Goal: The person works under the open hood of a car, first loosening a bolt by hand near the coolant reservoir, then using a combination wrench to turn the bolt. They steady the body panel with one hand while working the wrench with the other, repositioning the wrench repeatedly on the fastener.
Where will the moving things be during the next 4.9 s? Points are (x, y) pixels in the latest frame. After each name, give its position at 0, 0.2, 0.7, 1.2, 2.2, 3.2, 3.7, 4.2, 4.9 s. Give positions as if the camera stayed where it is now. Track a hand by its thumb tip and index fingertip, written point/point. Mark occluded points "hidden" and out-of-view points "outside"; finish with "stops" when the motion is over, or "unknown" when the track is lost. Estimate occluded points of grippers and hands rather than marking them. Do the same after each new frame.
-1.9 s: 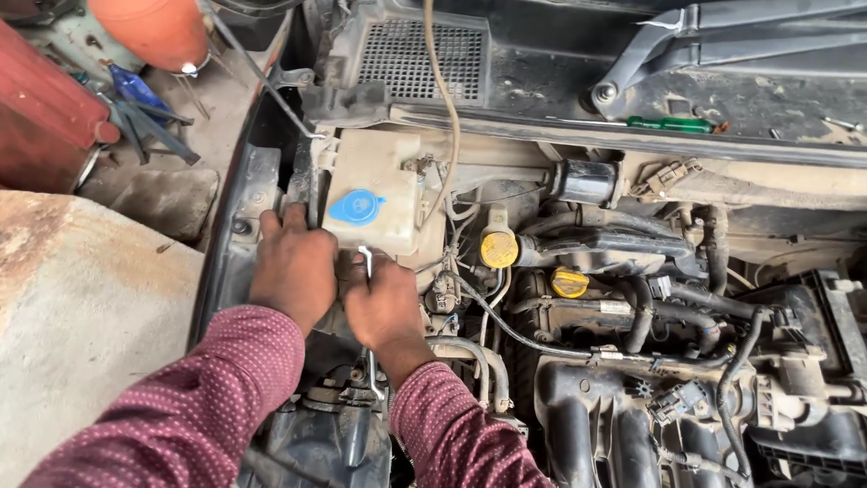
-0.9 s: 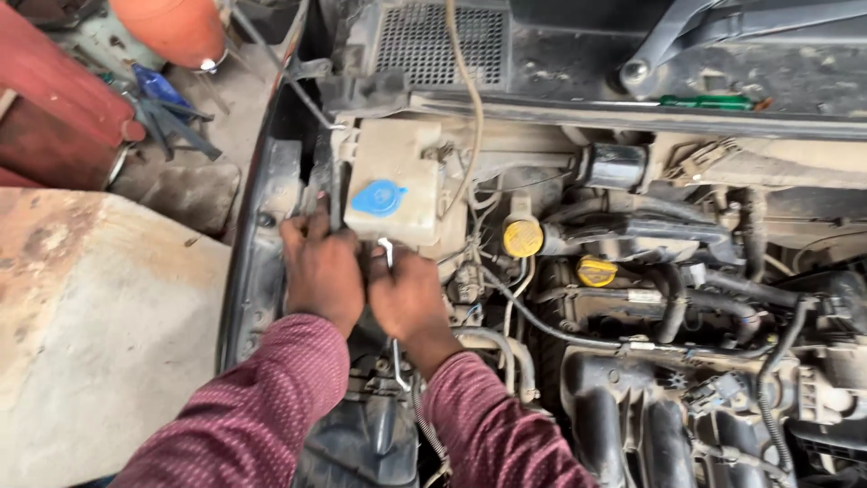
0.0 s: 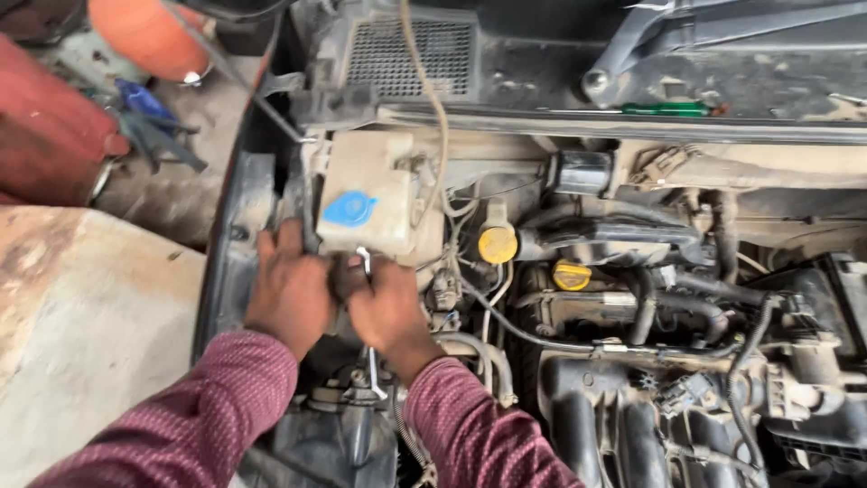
silver combination wrench: (370, 323) (363, 336) (367, 331) (365, 329) (366, 328) (362, 324) (363, 324) (359, 326) (350, 322)
left hand: (328, 281)/(332, 271) (331, 290)/(332, 269) (327, 298)/(328, 276) (322, 281)/(282, 207) (329, 291)/(291, 208) (312, 229)/(296, 205) (320, 234)/(294, 208) (323, 236)/(294, 208) (389, 339)/(340, 298)
right hand: (349, 267)/(354, 274) (341, 274)/(348, 280) (332, 291)/(337, 291) (324, 285)/(328, 279) (324, 274)/(340, 279) (326, 276)/(344, 280) (334, 285)/(348, 279) (330, 284)/(344, 281) (315, 273)/(338, 278)

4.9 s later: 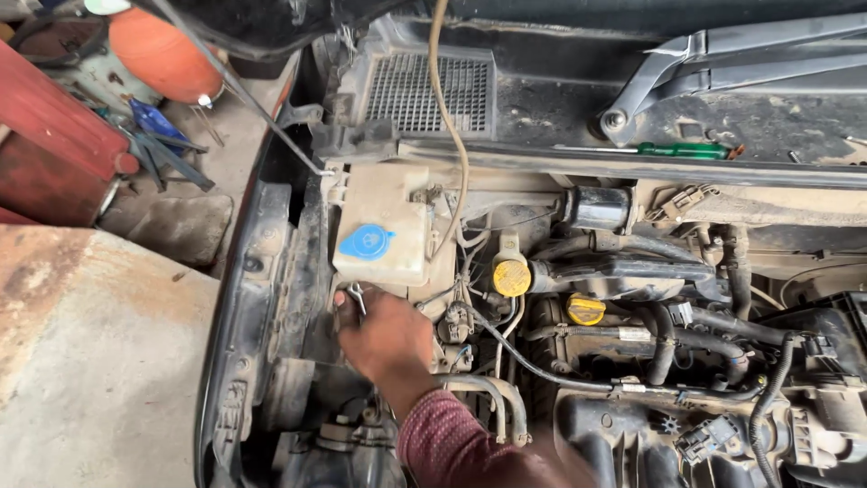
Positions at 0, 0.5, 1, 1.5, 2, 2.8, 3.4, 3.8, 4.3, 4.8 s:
left hand: (414, 370)/(364, 326) (517, 454)/(469, 411) unknown
right hand: (339, 300)/(359, 304) (336, 297)/(358, 296) (343, 296)/(355, 297) (354, 312)/(365, 305) (347, 302)/(357, 297) (346, 306)/(358, 305) stops

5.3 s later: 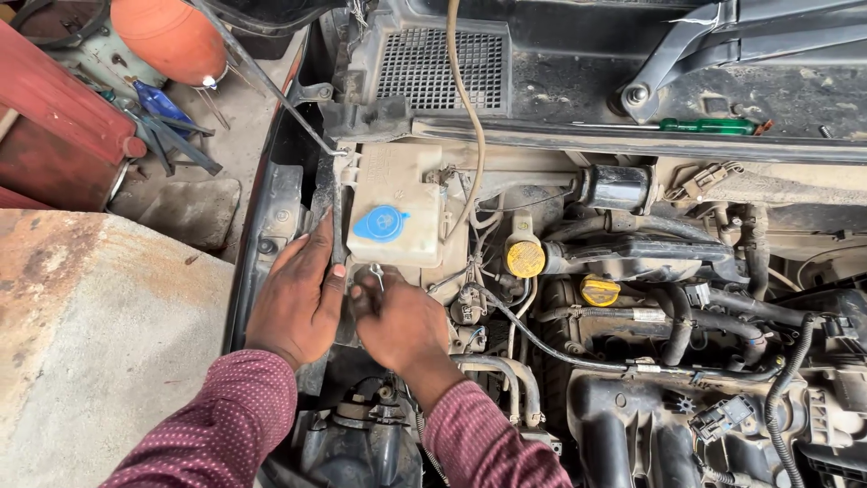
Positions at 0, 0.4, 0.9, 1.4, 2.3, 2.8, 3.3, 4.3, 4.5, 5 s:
silver combination wrench: (393, 335) (417, 346) (353, 431) (357, 397) (366, 338) (360, 340) (367, 340) (349, 347) (362, 342) (355, 341)
right hand: (356, 290)/(377, 287) (407, 290)/(394, 285) (377, 392)/(371, 395) unknown

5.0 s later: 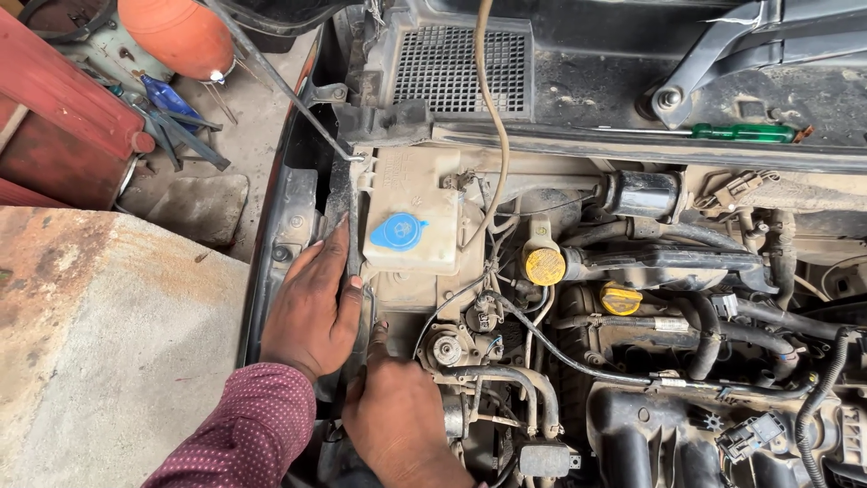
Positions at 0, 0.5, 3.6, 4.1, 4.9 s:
silver combination wrench: (370, 352) (365, 361) outside outside outside
left hand: (350, 279)/(341, 222) (351, 280)/(340, 223) outside outside outside
right hand: (362, 380)/(376, 367) (353, 363)/(365, 371) outside outside outside

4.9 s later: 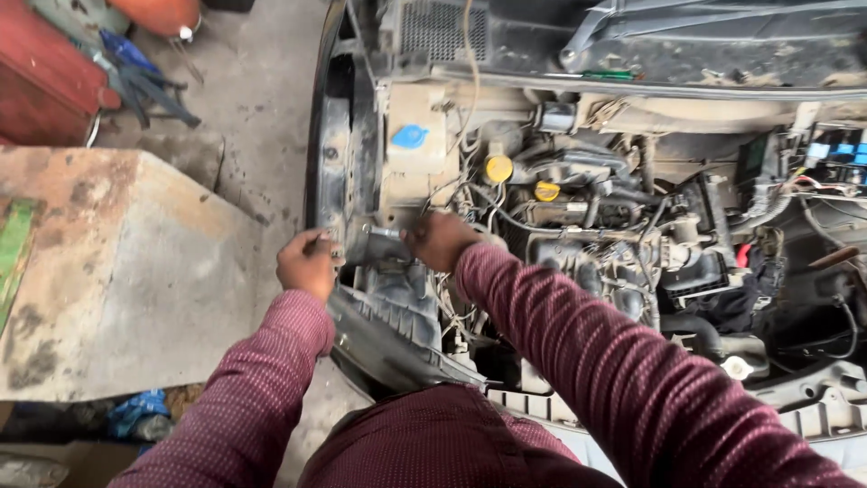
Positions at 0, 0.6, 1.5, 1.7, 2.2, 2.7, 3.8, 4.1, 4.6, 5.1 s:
silver combination wrench: (396, 236) (370, 230) (376, 232) (371, 229) (376, 232) (377, 231) (377, 229) (377, 228) (382, 240) (385, 231)
left hand: (325, 239)/(328, 235) (348, 226)/(341, 203) (353, 222)/(352, 190) (355, 222)/(352, 192) (356, 214)/(353, 192) (374, 240)/(351, 190) (375, 244)/(359, 197) (377, 243)/(358, 199) (382, 255)/(348, 204) (400, 218)/(383, 223)
right hand: (401, 234)/(417, 241) (369, 234)/(377, 244) (361, 222)/(373, 247) (362, 218)/(377, 244) (362, 221)/(375, 245) (379, 226)/(376, 259) (375, 220)/(391, 245) (375, 220)/(387, 252) (379, 223)/(388, 260) (399, 219)/(374, 228)

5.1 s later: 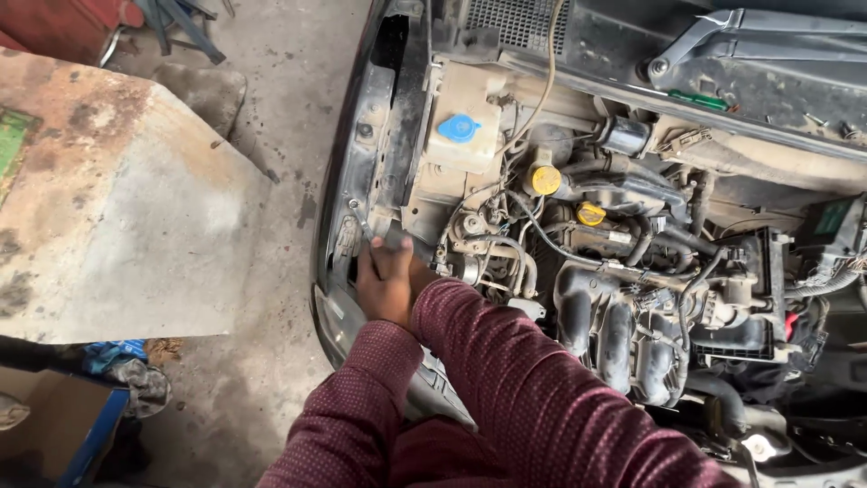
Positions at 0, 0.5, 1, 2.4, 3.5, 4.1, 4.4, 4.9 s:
silver combination wrench: (378, 251) (379, 246) hidden (345, 298) (336, 301) (332, 301) (358, 280) (388, 229)
left hand: (396, 241)/(377, 242) (385, 247)/(385, 244) (432, 188)/(436, 190) (351, 236)/(351, 228) (343, 265)/(338, 238) (351, 262)/(351, 250) (359, 261)/(348, 255) (346, 257)/(316, 237)
right hand: (394, 238)/(366, 244) (385, 232)/(373, 245) (426, 230)/(418, 239) (330, 298)/(315, 316) (318, 297)/(309, 317) (324, 295)/(301, 300) (362, 304)/(362, 300) (385, 223)/(420, 231)

